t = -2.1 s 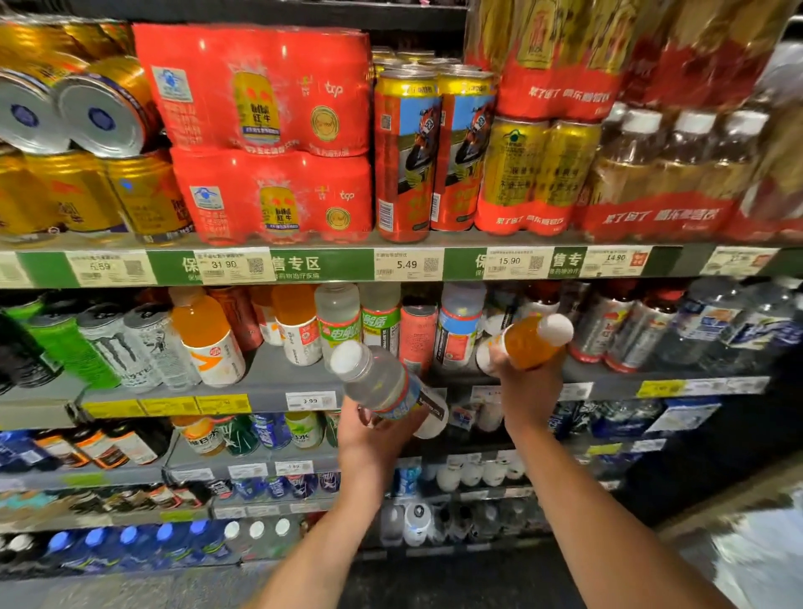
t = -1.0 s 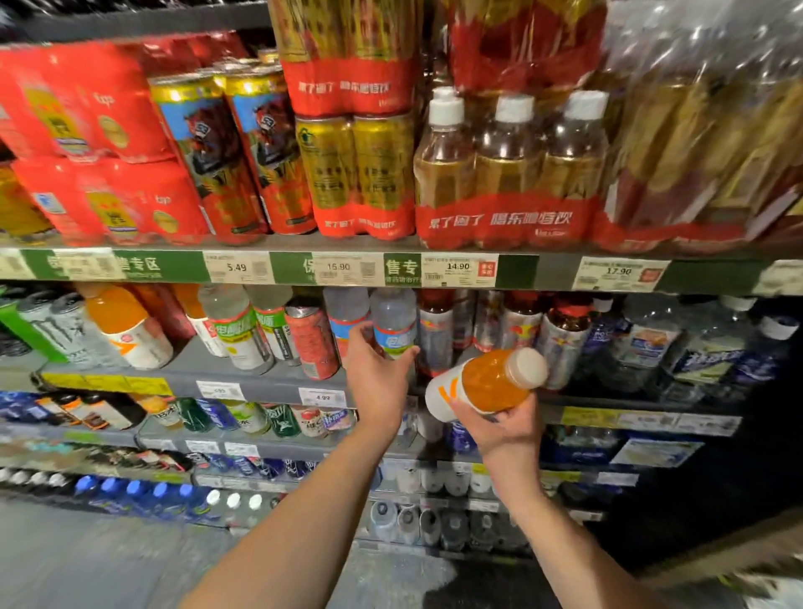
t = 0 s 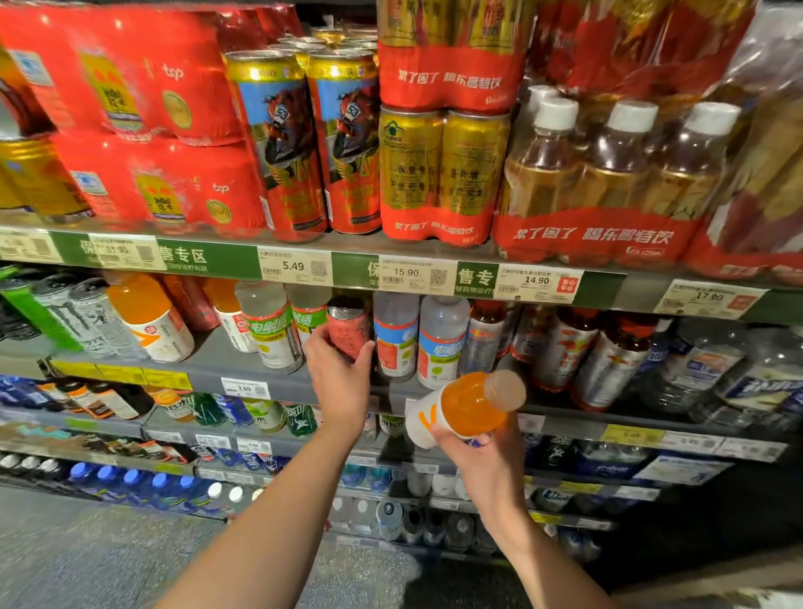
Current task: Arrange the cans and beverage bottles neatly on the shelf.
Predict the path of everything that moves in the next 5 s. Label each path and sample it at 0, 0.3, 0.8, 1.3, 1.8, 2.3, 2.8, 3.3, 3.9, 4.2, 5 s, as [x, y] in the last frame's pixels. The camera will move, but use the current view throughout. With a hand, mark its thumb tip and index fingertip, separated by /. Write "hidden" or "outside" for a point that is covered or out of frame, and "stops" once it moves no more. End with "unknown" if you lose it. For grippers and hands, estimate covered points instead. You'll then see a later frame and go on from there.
orange drink bottle with white label: [464, 408] [467, 409] [416, 408] [247, 373] [195, 318] [193, 312] stops
pink Monster can: [348, 328] [342, 340] [280, 377] [127, 372] [83, 355] [82, 342] [72, 351] [69, 356] [138, 362] [159, 366] [197, 365]
clear bottle with green label: [270, 325] [270, 325] [270, 325] [270, 325] [270, 325] [270, 325] [270, 325] [270, 325] [270, 321] [289, 328] [347, 328]
left hand: [372, 343]/[330, 328] [368, 354]/[327, 336] [308, 375]/[235, 371] [129, 378]/[84, 358] [78, 373]/[41, 341] [77, 354]/[41, 329] [65, 360]/[34, 339] [47, 371]/[33, 335] [125, 382]/[105, 355] [154, 382]/[130, 348] [201, 381]/[173, 349]
right hand: [429, 425]/[456, 405] [433, 430]/[460, 406] [386, 441]/[417, 404] [192, 390]/[252, 367] [161, 334]/[193, 312] [149, 322]/[209, 302] [151, 319]/[221, 307] [184, 319]/[222, 314] [238, 323]/[283, 323] [252, 341]/[303, 327] [318, 333]/[369, 322]

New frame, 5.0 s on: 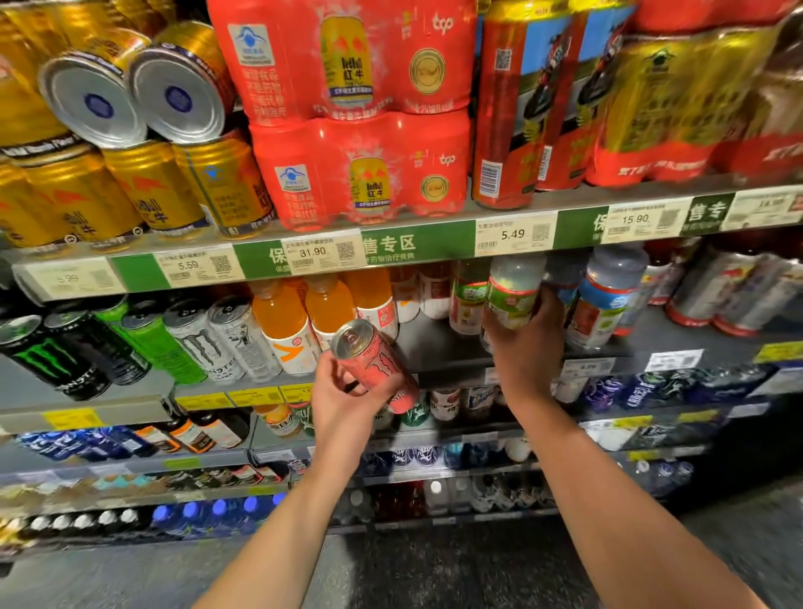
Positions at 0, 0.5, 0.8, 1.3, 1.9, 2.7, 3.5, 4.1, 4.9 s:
pink Monster can: [374, 365] [374, 383] [346, 387] [321, 382] [323, 378] [332, 379] [286, 393] [273, 388] [256, 391]
orange drink bottle with white and red label: [374, 303] [374, 303] [374, 303] [374, 303] [374, 303] [374, 303] [374, 303] [372, 307] [416, 311]
left hand: [403, 378]/[367, 351] [404, 393]/[365, 362] [374, 398]/[332, 368] [348, 392]/[307, 364] [352, 394]/[317, 365] [359, 393]/[323, 363] [313, 402]/[277, 379] [301, 402]/[266, 378] [281, 407]/[245, 373]
right hand: [485, 309]/[534, 288] [481, 311]/[544, 300] [402, 327]/[429, 313] [431, 301]/[483, 293] [432, 309]/[483, 301] [443, 329]/[494, 312] [353, 326]/[389, 295] [360, 336]/[377, 319] [386, 334]/[416, 317]

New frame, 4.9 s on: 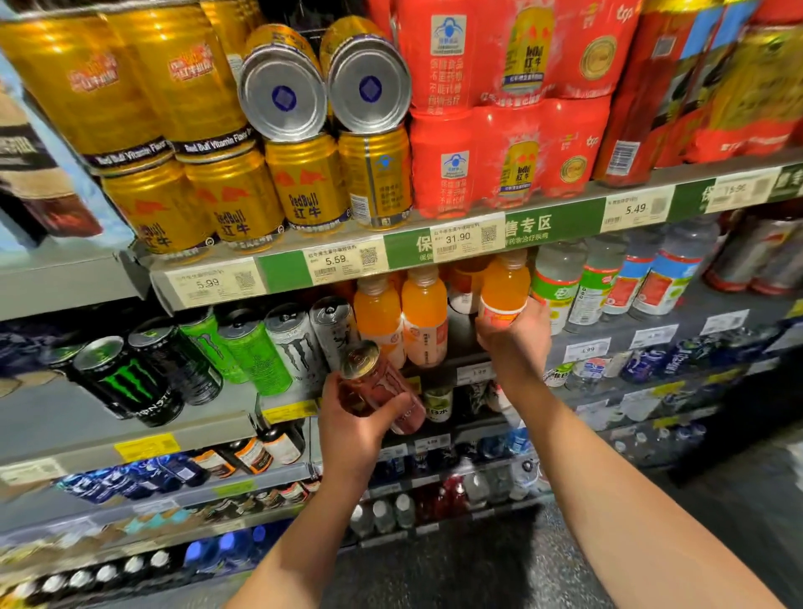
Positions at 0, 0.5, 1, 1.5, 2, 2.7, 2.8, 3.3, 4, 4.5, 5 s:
orange drink bottle with white label: [425, 316] [423, 313] [467, 305] stops
pink Monster can: [381, 387] [352, 396] [350, 399] [358, 403] [330, 410] [362, 343] [370, 341] [379, 326] stops
orange drink bottle with V label: [379, 318] [379, 318] [379, 318] [381, 324] [416, 316] [425, 315] stops
left hand: [409, 400]/[368, 369] [374, 405]/[335, 376] [376, 409]/[328, 381] [390, 409]/[350, 402] [361, 416]/[314, 397] [385, 364]/[343, 340] [393, 357]/[349, 337] [406, 330]/[355, 321] [407, 332]/[362, 329] [431, 342]/[405, 345] [554, 354]/[528, 346]
right hand: [478, 322]/[504, 303] [397, 338]/[411, 303] [444, 323]/[466, 308] [372, 356]/[400, 310] [396, 338]/[428, 304] [411, 340]/[443, 315] [420, 342]/[443, 319] [444, 350]/[453, 320] [462, 357]/[468, 341] [498, 332]/[504, 324] [584, 343]/[592, 332]

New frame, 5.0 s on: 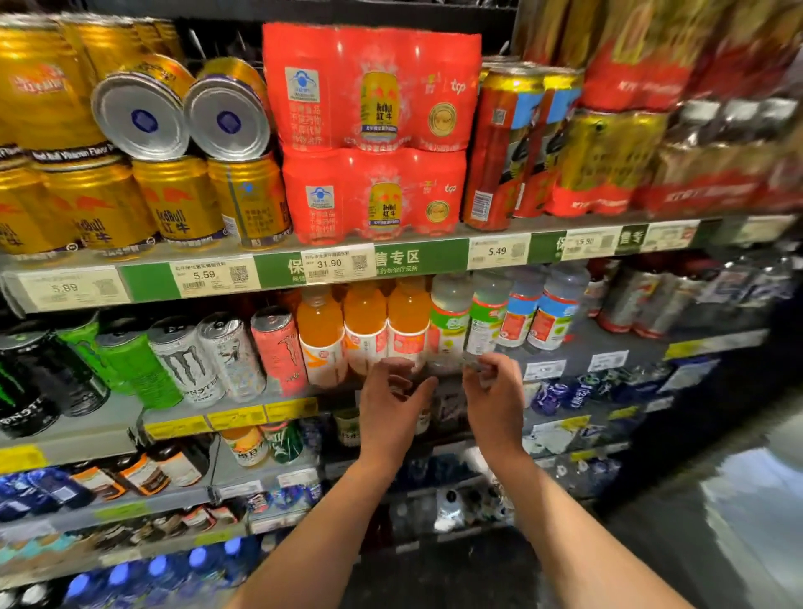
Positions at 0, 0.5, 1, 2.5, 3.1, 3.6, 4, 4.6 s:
silver Red Bull bottle with red cap: [595, 286] [595, 286] [582, 298] [596, 303] stops
silver Red Bull bottle with red cap: [668, 299] [668, 299] [668, 299] [677, 291] [651, 288] stops
Pocari Sweat bottle with blue label: hidden hidden [696, 283] [696, 283] [688, 289] [662, 288] [656, 291] [679, 295]
left hand: [434, 379]/[411, 370] [546, 370]/[530, 358] [582, 322]/[546, 310] [666, 309]/[648, 300] [670, 301]/[675, 306] [668, 300]/[663, 307] [660, 302]/[652, 306] [676, 309]/[670, 311]
right hand: [469, 371]/[477, 361] [574, 349]/[585, 345] [566, 324]/[580, 294] [669, 314]/[677, 295] [686, 312]/[707, 289] [658, 311]/[677, 295] [646, 315]/[675, 290] [661, 315]/[685, 296]

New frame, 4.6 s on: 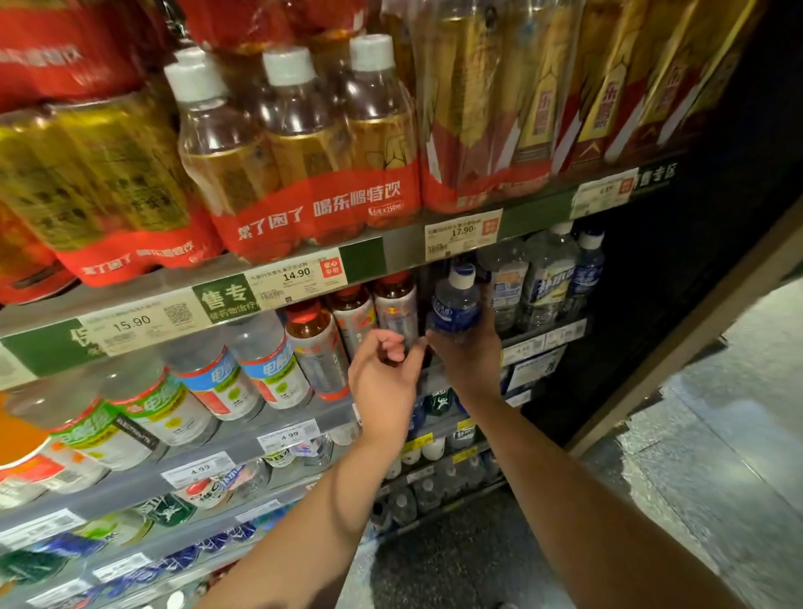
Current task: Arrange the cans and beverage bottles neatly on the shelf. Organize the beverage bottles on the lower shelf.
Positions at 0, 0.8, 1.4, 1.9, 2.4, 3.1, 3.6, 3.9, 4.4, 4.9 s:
Pocari Sweat bottle with blue label: [455, 305] [625, 321] [647, 319] [617, 299] [548, 281] [534, 286] [534, 286] [534, 286] [534, 286] hidden
clear bottle with blue, white and yellow label: [548, 279] [543, 266] [555, 274] [498, 329] [450, 301] [458, 299] stops
left hand: [420, 341]/[405, 348] [586, 273]/[540, 242] [602, 279]/[551, 247] [522, 326]/[470, 312] [476, 286]/[426, 279] [495, 333]/[446, 325] [436, 467]/[392, 459] [400, 538]/[358, 518] [414, 487]/[378, 475] [406, 415]/[356, 415]
right hand: [430, 337]/[463, 304] [595, 346]/[628, 317] [620, 345]/[649, 311] [592, 328]/[621, 297] [531, 309]/[557, 274] [541, 322]/[556, 296] [483, 436]/[486, 421] [443, 491]/[455, 475] [437, 449]/[454, 429] [427, 409]/[457, 381]

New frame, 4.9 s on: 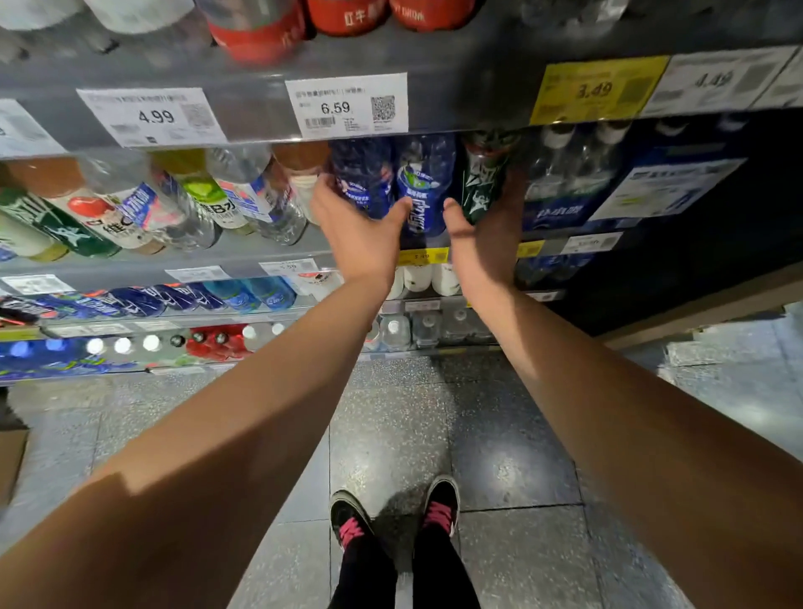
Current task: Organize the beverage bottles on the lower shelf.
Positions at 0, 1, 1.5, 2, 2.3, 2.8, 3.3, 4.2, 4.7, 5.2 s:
bottle with dark green label: [483, 176] [473, 173] [439, 194] [445, 216] [428, 244] [299, 212] [253, 194] stops
clear bottle with blue and pink label: [257, 195] [257, 195] [257, 195] [253, 183] [251, 181] [165, 244] [120, 272] [381, 248] [479, 188] [479, 171]
left hand: [412, 199]/[337, 180] [385, 210]/[338, 183] [383, 232]/[335, 184] [289, 187]/[221, 180] [278, 179]/[219, 178] [185, 247]/[114, 246] [134, 279]/[68, 264] [172, 214]/[101, 197] [161, 178]/[73, 185] [165, 196]/[104, 197]
right hand: [449, 201]/[514, 172] [449, 198]/[485, 178] [424, 222]/[455, 186] [404, 250]/[448, 216] [374, 261]/[431, 240] [255, 236]/[305, 212] [206, 195]/[254, 179] [343, 259]/[399, 233] [440, 191]/[512, 185] [435, 166]/[517, 159]

